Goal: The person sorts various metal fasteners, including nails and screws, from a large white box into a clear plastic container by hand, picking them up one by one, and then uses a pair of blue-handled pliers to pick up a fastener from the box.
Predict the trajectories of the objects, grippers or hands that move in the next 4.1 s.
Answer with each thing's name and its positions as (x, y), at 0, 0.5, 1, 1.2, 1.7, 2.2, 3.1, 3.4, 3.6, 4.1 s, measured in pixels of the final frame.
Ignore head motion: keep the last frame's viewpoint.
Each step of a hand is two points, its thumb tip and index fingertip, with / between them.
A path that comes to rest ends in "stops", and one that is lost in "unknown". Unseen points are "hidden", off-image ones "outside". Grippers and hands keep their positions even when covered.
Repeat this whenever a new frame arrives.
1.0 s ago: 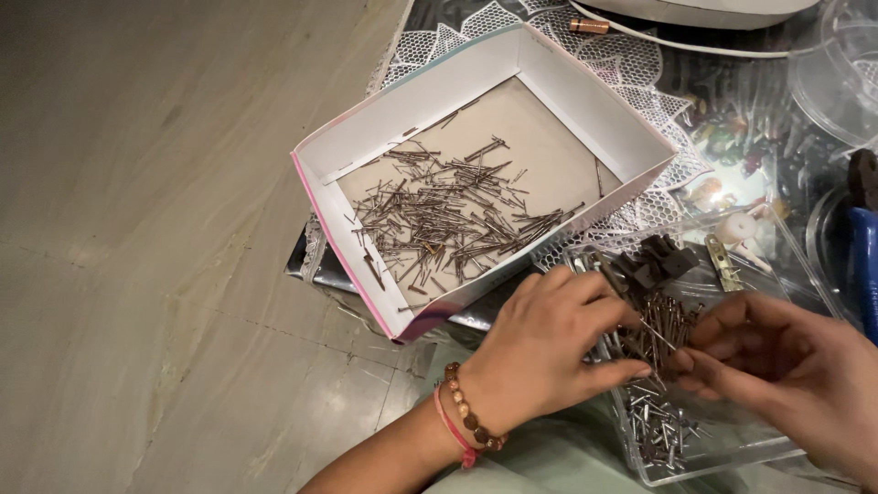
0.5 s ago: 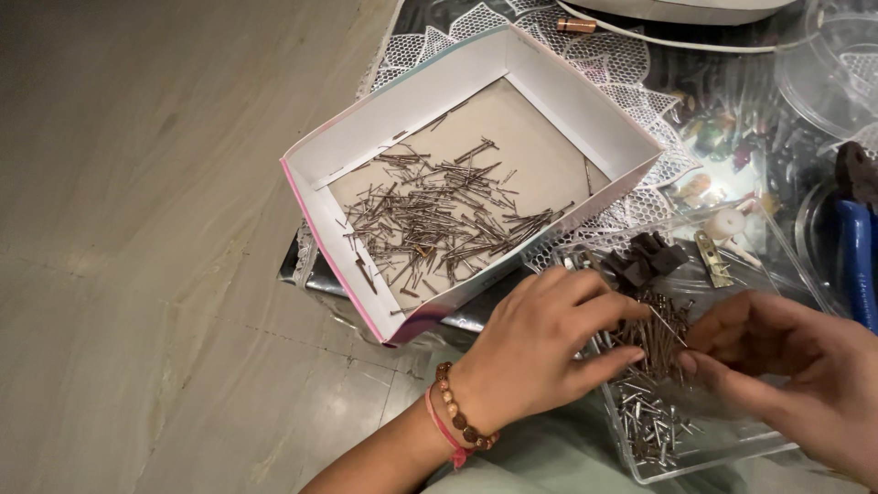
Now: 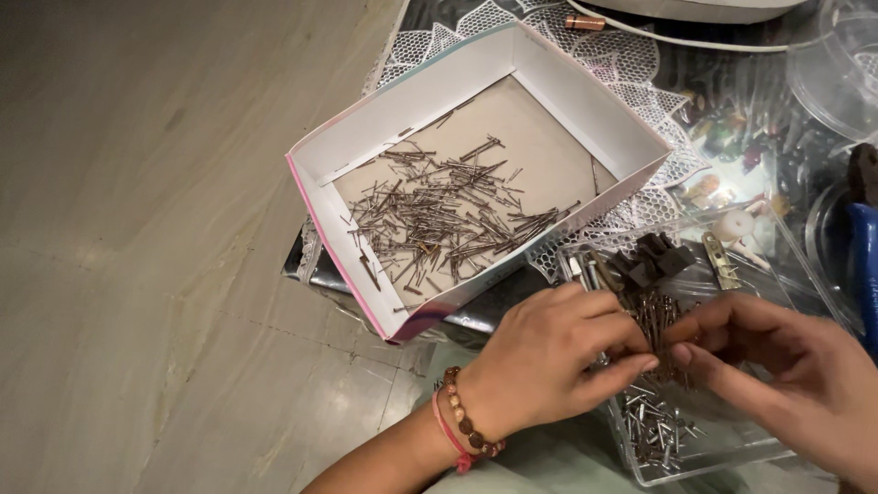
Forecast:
thin metal nail: hidden hidden hidden hidden hidden (483, 144) (464, 160) (467, 162) (476, 152) (655, 295)
left hand: (649, 370)/(627, 357) (640, 373)/(623, 352) (570, 321)/(549, 301) (510, 247)/(485, 222) (464, 233)/(443, 208) (444, 217)/(434, 197) (447, 221)/(432, 200) stops
right hand: (681, 361)/(677, 340) (675, 332)/(677, 309) (682, 298)/(691, 267) (624, 242)/(636, 220) (503, 176)/(511, 134) (487, 158)/(477, 130) (472, 163)/(478, 154) (472, 175)/(492, 162) (480, 167)/(501, 155) (660, 315)/(672, 305)

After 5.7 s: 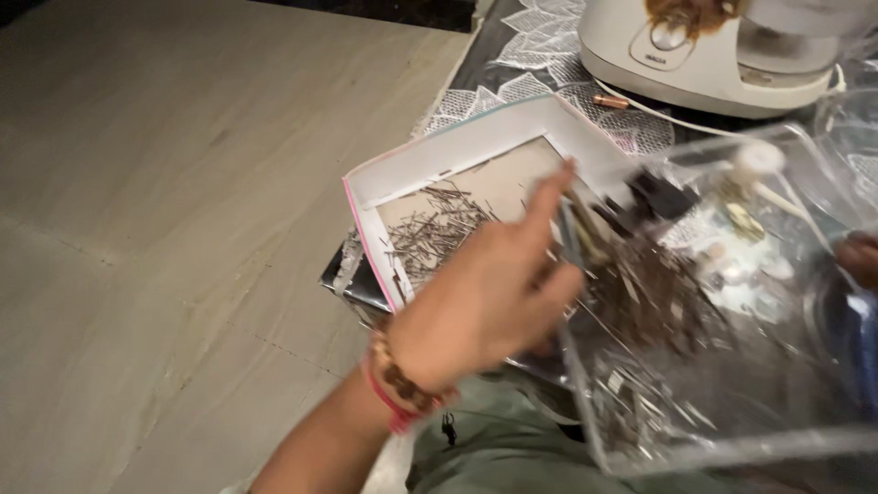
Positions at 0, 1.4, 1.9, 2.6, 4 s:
clear rectangular plastic tray of fasteners: (713, 302) (482, 244) stops
blue-handled combination pliers: (876, 310) (876, 310) (876, 310) (699, 322) (510, 213)
blue-handled cutting pliers: hidden outside outside (721, 327) (688, 291)
red adjustable pliers: hidden outside outside (759, 298) (734, 270)
round clear plastic lid: hidden outside outside (745, 361) (713, 315)
left hand: (562, 273)/(559, 180) (696, 319)/(690, 268) (804, 418)/(824, 380) (671, 402)/(660, 368) (512, 213)/(487, 210)
right hand: (797, 256)/(812, 253) (842, 314)/outside (863, 368)/outside (707, 361)/(738, 367) (514, 259)/(543, 255)

